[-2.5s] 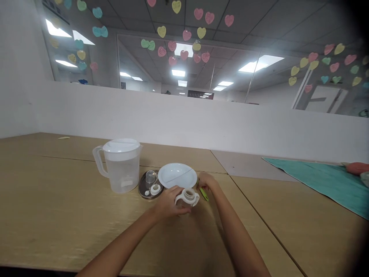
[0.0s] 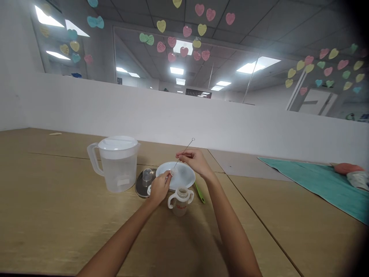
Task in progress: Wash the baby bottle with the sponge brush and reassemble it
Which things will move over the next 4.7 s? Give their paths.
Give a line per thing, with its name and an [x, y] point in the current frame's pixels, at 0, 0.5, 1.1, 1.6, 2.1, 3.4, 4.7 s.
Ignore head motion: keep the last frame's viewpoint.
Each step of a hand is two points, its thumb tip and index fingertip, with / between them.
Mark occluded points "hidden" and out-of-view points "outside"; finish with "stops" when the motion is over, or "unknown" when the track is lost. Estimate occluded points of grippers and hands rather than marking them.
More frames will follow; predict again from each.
thin wire straw brush: [183, 153] [178, 157] [172, 163] [174, 162] [173, 165] hidden [179, 163]
right hand: [180, 156]/[177, 155] [175, 162]/[172, 161] [172, 166]/[168, 167] [173, 166]/[169, 167] [173, 170]/[169, 171] [169, 168]/[172, 176] [185, 149]/[185, 153]

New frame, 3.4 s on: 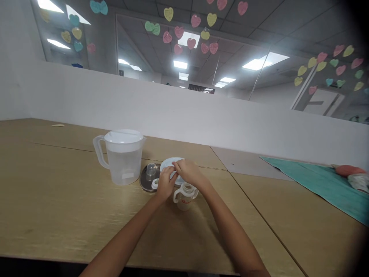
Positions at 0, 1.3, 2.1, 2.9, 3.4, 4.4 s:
thin wire straw brush: hidden [186, 159] [188, 165] [180, 172] [175, 176] hidden
clear nipple with straw: [172, 172] [175, 171] [173, 174] [168, 171] [171, 169] [178, 165]
left hand: [179, 172]/[180, 173] [178, 171]/[179, 171] [176, 173]/[176, 173] [169, 172]/[169, 171] [158, 174]/[160, 174] [154, 173]/[155, 175]
right hand: [174, 163]/[176, 171] [192, 145]/[192, 148] [200, 159]/[200, 162] [175, 167]/[174, 166] [185, 180]/[183, 180] [179, 169]/[178, 167]

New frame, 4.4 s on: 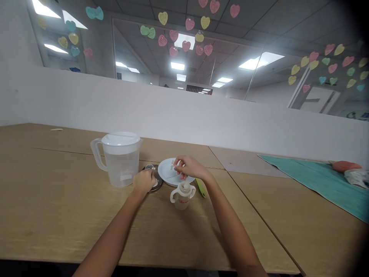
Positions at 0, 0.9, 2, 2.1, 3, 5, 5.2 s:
clear nipple with straw: [174, 165] [166, 171] hidden hidden [186, 169] [181, 179] [181, 179]
white screw collar ring: hidden [165, 172] [160, 174] [160, 173] [186, 173] [181, 184] [180, 183]
left hand: [152, 174]/[153, 176] [164, 172]/[164, 168] [160, 164]/[161, 164] [160, 165]/[161, 164] [180, 198]/[181, 176] [182, 197]/[181, 177] [182, 197]/[181, 177]
right hand: [176, 169]/[175, 168] [162, 172]/[158, 169] [159, 176]/[154, 167] [160, 176]/[155, 168] [186, 180]/[182, 171] unknown

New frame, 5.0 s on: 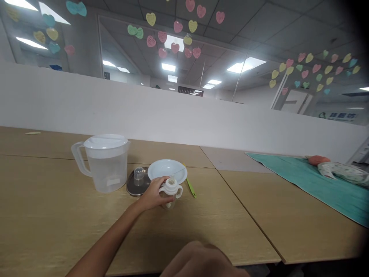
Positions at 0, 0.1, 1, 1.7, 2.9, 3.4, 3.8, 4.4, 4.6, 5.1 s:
clear dome bottle cap: [139, 175] [139, 175] [139, 175] [139, 175] [142, 174] [172, 178] [173, 183] stops

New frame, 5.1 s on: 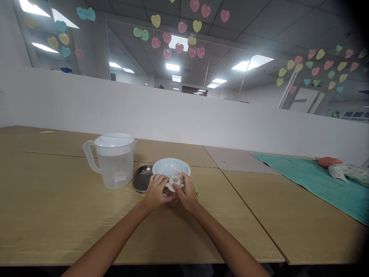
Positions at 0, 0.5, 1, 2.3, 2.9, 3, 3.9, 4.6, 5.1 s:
clear nipple with straw: [175, 178] [175, 178] [175, 179] [176, 179] [175, 179] [175, 179] [173, 175] [190, 147] [178, 161]
white screw collar ring: [176, 182] [175, 184] [175, 184] [175, 183] [174, 185] [174, 185] [174, 181] [189, 149] [179, 165]
clear dome bottle cap: [177, 178] [178, 179] [192, 167] hidden hidden hidden hidden hidden hidden
right hand: [175, 185]/[178, 174] [175, 183]/[178, 174] [189, 174]/[195, 163] [173, 186]/[175, 179] [184, 177]/[180, 169] [187, 175]/[183, 168] [175, 184]/[174, 174] [188, 153]/[190, 146] [176, 168]/[180, 162]

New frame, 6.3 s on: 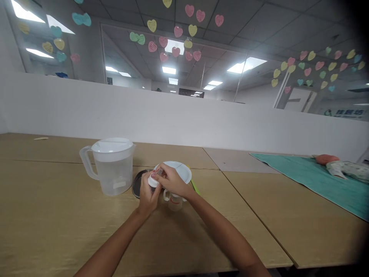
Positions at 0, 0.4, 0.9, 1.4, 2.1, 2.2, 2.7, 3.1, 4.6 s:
clear nipple with straw: [157, 172] [159, 175] [178, 171] [176, 173] [173, 176] stops
white screw collar ring: [153, 181] [156, 181] [160, 176] [161, 181] [170, 182] stops
translucent plastic pitcher with lid: [114, 166] [114, 166] [114, 166] [114, 166] [114, 166] [115, 166] [133, 159] [137, 160] hidden
left hand: [159, 181]/[155, 172] [162, 182]/[157, 173] [166, 178]/[160, 168] [166, 180]/[163, 179] unknown
right hand: [154, 175]/[156, 175] [157, 172]/[161, 174] [174, 162]/[175, 165] [181, 177]/[182, 177] [209, 178]/[206, 178] [208, 180]/[205, 181] stops

